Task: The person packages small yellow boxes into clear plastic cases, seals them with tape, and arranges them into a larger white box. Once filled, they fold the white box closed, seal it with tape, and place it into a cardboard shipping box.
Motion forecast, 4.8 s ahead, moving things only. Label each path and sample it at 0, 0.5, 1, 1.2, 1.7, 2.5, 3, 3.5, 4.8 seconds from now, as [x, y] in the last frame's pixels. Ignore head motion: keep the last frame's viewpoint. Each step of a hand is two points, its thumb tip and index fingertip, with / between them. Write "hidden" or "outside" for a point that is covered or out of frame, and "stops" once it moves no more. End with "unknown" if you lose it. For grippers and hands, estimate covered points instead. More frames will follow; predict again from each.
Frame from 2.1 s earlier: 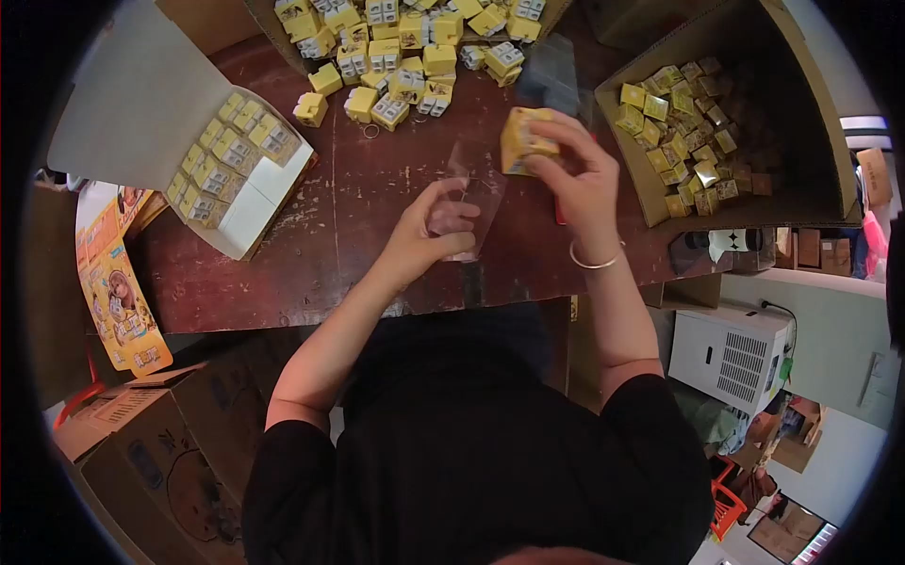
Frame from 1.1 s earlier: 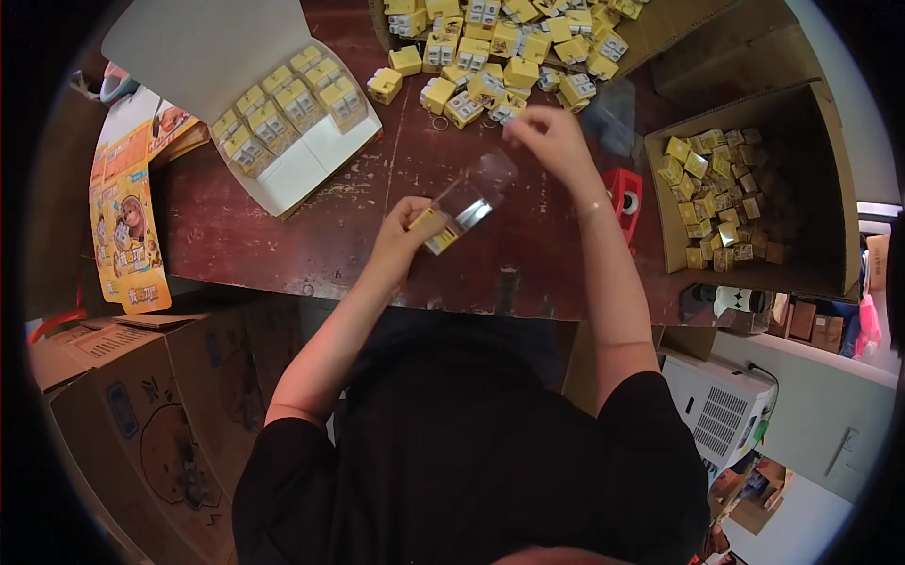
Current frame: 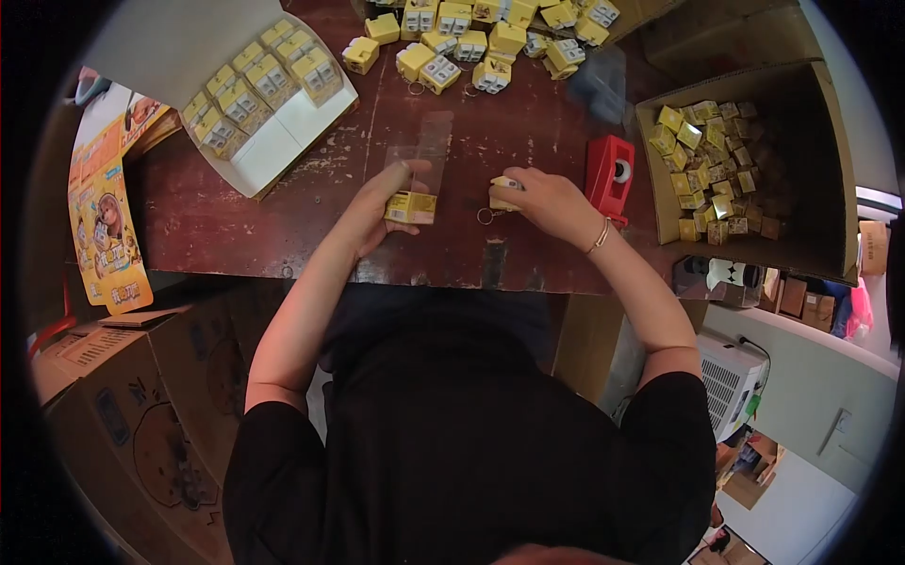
clear plastic case: [414, 188] [462, 190] [473, 193] [479, 198] [504, 199] [554, 227] [564, 224] [610, 238] [575, 224]
yellow cardboard insert: [412, 208] [442, 214] hidden hidden hidden hidden hidden hidden hidden
yellow keychain toy with white keys: [506, 194] [524, 143] [471, 192] [477, 198] [496, 193] [537, 224] [549, 221] [601, 238] [565, 220]
left hand: [403, 162]/[427, 169] [463, 218]/[457, 181] [489, 222]/[472, 163] [478, 202]/[483, 168] [499, 201]/[502, 165] [533, 214]/[544, 197] [540, 247]/[542, 201] [584, 258]/[603, 227] [551, 241]/[557, 197]
right hand: [527, 210]/[496, 192] [541, 156]/[530, 115] [517, 193]/[514, 168] [491, 206]/[489, 216] [469, 228]/[508, 162] [501, 242]/[544, 179] [541, 254]/[580, 204] [627, 225]/[625, 222] [553, 220]/[565, 199]

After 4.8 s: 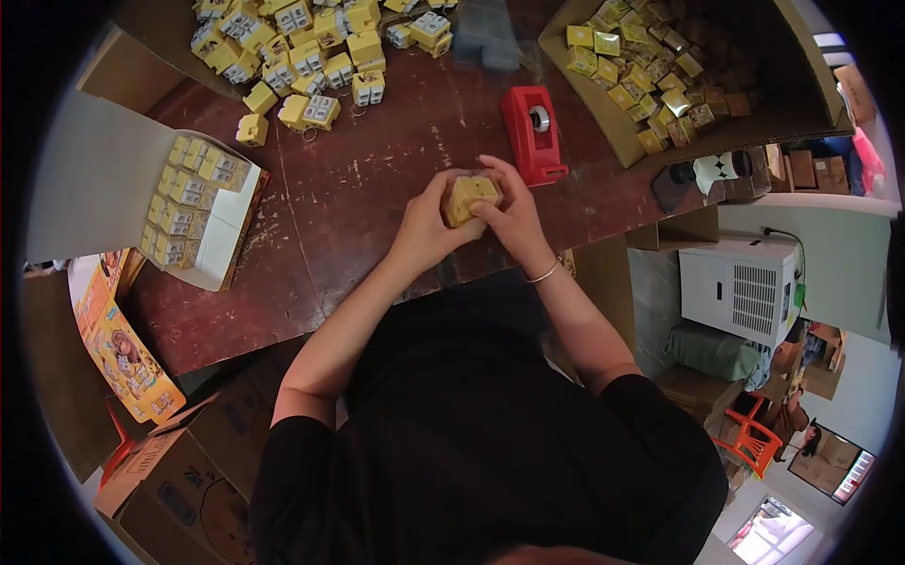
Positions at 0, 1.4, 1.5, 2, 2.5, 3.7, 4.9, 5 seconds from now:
clear plastic case: [472, 199] [481, 177] [474, 185] [350, 248] [187, 223] [195, 203] stops
yellow cardboard insert: hidden [481, 175] [477, 183] [367, 239] hidden hidden hidden hidden
yellow keychain toy with white keys: [474, 196] hidden hidden hidden hidden [192, 200] stops
left hand: [477, 221]/[466, 173] [473, 193]/[468, 152] [468, 199]/[467, 156] [315, 219]/[354, 213] [213, 204]/[192, 216] [350, 152]/[343, 140] [366, 165]/[362, 155] [373, 165]/[368, 154]
right hand: [470, 199]/[479, 171] [505, 204]/[503, 205] [488, 197]/[484, 199] [378, 263]/[344, 215] [402, 180]/[393, 160] [517, 38]/[537, 40] [470, 33]/[491, 26] [467, 38]/[491, 29]

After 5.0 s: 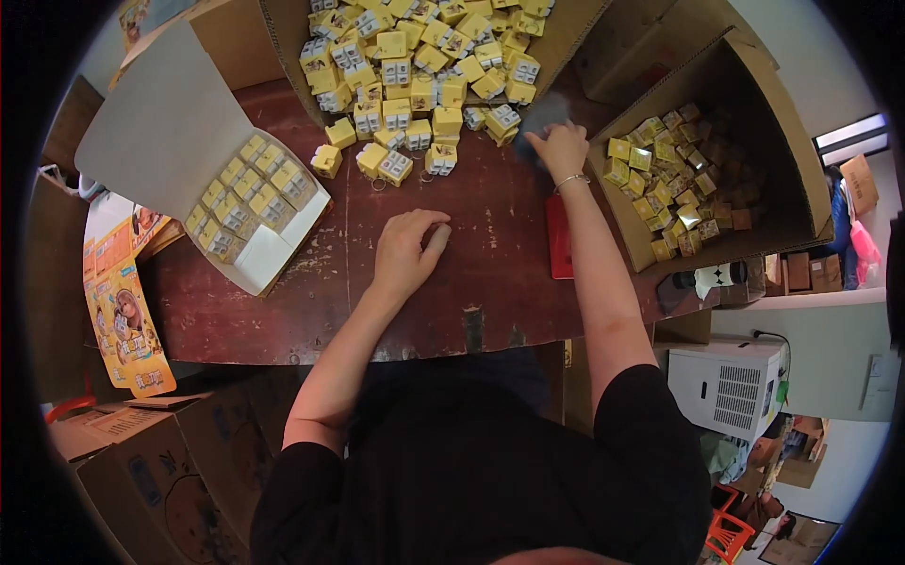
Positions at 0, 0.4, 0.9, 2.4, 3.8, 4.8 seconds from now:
clear plastic case: hidden hidden [541, 122] [463, 211] [473, 264] [518, 243]
left hand: [444, 231]/[443, 221] [439, 234]/[438, 227] [446, 235]/[444, 226] [444, 191]/[434, 177] [470, 252]/[478, 241] [449, 233]/[442, 175]
right hand: [530, 136]/[551, 132] [529, 125]/[557, 122] [523, 139]/[558, 117] [470, 240]/[490, 188] [459, 300]/[456, 258] [548, 255]/[545, 220]

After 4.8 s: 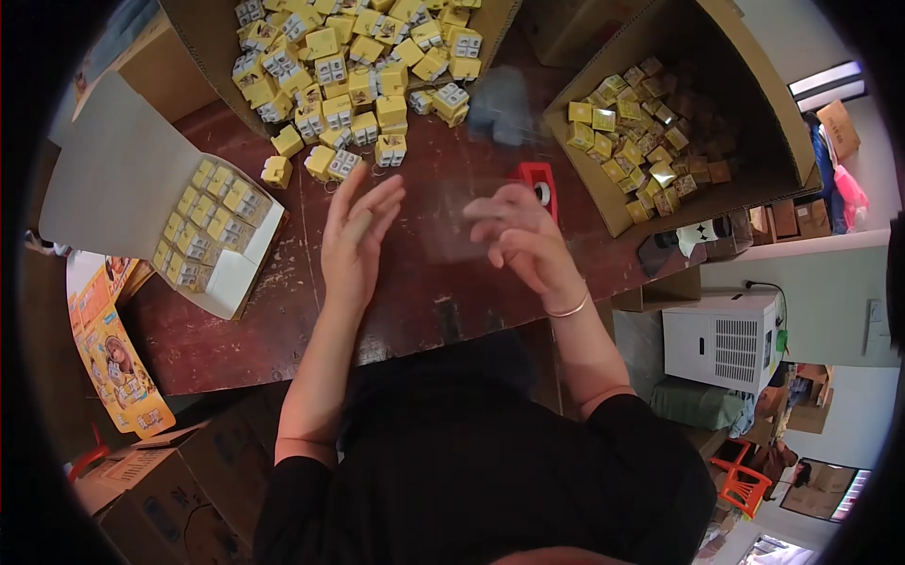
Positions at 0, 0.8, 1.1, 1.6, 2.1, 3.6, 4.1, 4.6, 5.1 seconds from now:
clear plastic case: [470, 229] [423, 221] [403, 222] [365, 249] [366, 252] [348, 251] [379, 253] [394, 277] [372, 244]
yellow cardboard insert: [580, 136] [575, 130] [471, 216] [436, 247] [366, 247] [331, 291] [362, 291] [363, 321] [347, 284]
yellow keychain toy with white keys: [390, 150] [390, 150] [390, 150] [390, 150] [390, 150] [433, 203] [422, 225] [428, 217] [425, 210]
left hand: [395, 231]/[383, 169] [423, 239]/[433, 217] [397, 225]/[417, 209] [370, 255]/[361, 230] [369, 262]/[337, 230] [344, 251]/[353, 241] [363, 242]/[401, 235] [370, 278]/[429, 250] [378, 262]/[374, 241]
right hand: [502, 237]/[496, 200] [565, 132]/[584, 119] [481, 229]/[481, 188] [448, 255]/[441, 219] [402, 246]/[388, 217] [449, 212]/[420, 186] [444, 234]/[409, 210] [441, 231]/[420, 202] [453, 223]/[425, 191]

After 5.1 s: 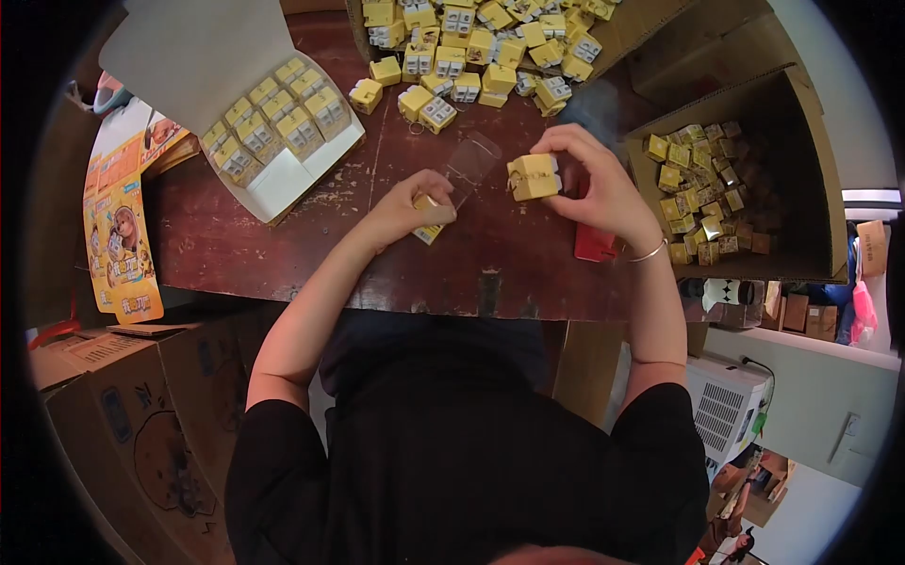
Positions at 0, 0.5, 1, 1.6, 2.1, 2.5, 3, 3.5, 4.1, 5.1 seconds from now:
clear plastic case: [450, 195] [468, 209] [473, 228] [503, 234] [525, 249] [536, 251] [582, 268] [575, 255] [557, 262] [585, 257]
yellow cardboard insert: [430, 220] hidden hidden hidden hidden hidden hidden hidden hidden [588, 257]
yellow keychain toy with white keys: [533, 177] [470, 210] [473, 225] [505, 232] [529, 248] [540, 247] [587, 269] [580, 255] [562, 260] hidden
left hand: [452, 213]/[450, 193] [480, 242]/[470, 198] [482, 236]/[483, 199] [504, 227]/[513, 204] [531, 230]/[542, 216] [540, 265]/[569, 237] [574, 286]/[592, 256] [570, 274]/[582, 243] [552, 286]/[566, 243] [583, 283]/[600, 249]
right hand: [551, 199]/[538, 160] [503, 213]/[490, 195] [483, 216]/[484, 224] [477, 249]/[516, 193] [500, 263]/[539, 210] [507, 269]/[552, 222] [604, 245]/[603, 245] [608, 280]/[606, 279] [554, 265]/[578, 238] [601, 267]/[599, 268]

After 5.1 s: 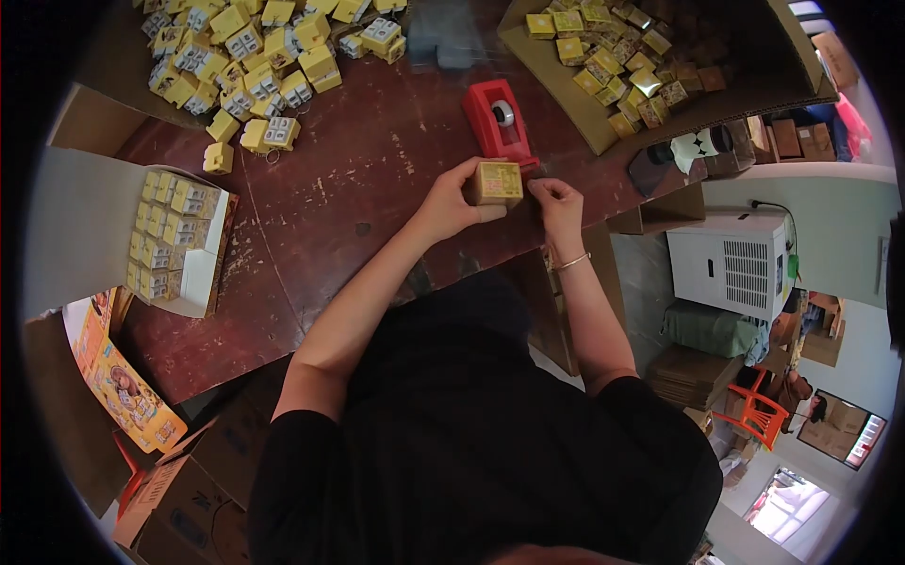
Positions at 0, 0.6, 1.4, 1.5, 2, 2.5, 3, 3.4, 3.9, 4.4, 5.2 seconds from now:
clear plastic case: [495, 185] [404, 197] [170, 276] stops
yellow cardboard insert: [496, 184] [403, 197] hidden hidden hidden hidden hidden hidden hidden hidden hidden
clear plastic case: hidden hidden hidden hidden [414, 102] [366, 162] [360, 173] [374, 181] [339, 187] [366, 219] [381, 243]
left hand: [503, 216]/[507, 168] [407, 223]/[393, 185] [178, 273]/[159, 269] [181, 270]/[157, 267] [308, 158]/[285, 120] [346, 146]/[339, 153] [336, 181]/[327, 168] [345, 181]/[335, 181] [341, 199]/[325, 166] [353, 215]/[345, 203] [352, 228]/[358, 211]
right hand: [529, 183]/[528, 184] [409, 204]/[412, 187] [408, 82]/[411, 74] [482, 27]/[499, 29] [438, 98]/[438, 96] [376, 195]/[363, 111] [380, 204]/[373, 126] [375, 211]/[356, 145] [356, 188]/[344, 161] [368, 263]/[358, 221] [380, 268]/[366, 225]

